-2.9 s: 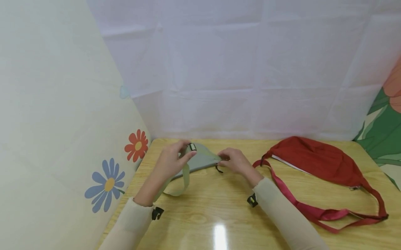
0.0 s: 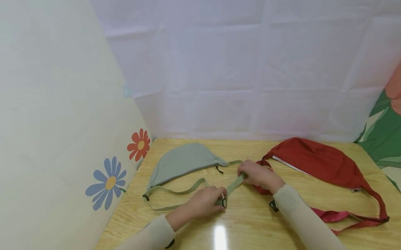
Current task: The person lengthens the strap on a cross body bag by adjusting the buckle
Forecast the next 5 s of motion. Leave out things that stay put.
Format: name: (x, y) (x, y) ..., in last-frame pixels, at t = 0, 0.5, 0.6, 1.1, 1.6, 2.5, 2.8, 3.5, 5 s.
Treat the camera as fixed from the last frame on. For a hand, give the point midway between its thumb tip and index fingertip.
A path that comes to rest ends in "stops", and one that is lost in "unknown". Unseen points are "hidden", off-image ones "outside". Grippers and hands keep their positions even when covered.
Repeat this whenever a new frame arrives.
gray-green cross body bag: (185, 160) (185, 160) (184, 160) (185, 158) (185, 158) (185, 159) (184, 159) (179, 156) (167, 153)
left hand: (212, 202) (212, 203) (211, 201) (194, 182) (173, 171) (161, 171) (160, 170) unknown
right hand: (228, 179) (225, 179) (225, 179) (219, 181) (210, 192) (203, 206) (205, 202) (209, 193) (226, 193)

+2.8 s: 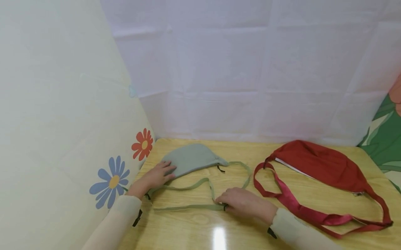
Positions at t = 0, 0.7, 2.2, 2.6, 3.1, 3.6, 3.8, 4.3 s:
gray-green cross body bag: (187, 159) (182, 156) (170, 153) stops
right hand: (207, 203) (212, 193) (228, 194) (225, 196) (219, 198) (215, 198) (217, 196) (232, 189)

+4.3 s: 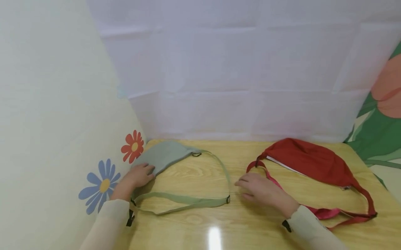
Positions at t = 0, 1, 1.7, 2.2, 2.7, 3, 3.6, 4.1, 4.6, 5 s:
left hand: (144, 170) (211, 170) (242, 180) (258, 185) (275, 198) (285, 204) (300, 211) (290, 205) (273, 197) (263, 190)
right hand: (225, 189) (256, 185) (273, 188) (285, 190) (303, 195) (314, 197) (336, 200) (340, 204) (330, 205) (320, 198)

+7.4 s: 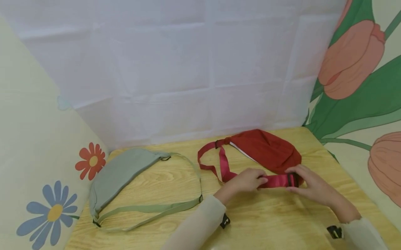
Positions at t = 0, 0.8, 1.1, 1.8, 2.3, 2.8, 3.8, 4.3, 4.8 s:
left hand: (253, 180) (253, 174) (257, 176) (259, 174) (259, 175) (263, 176) (264, 178) (265, 180) (262, 179)

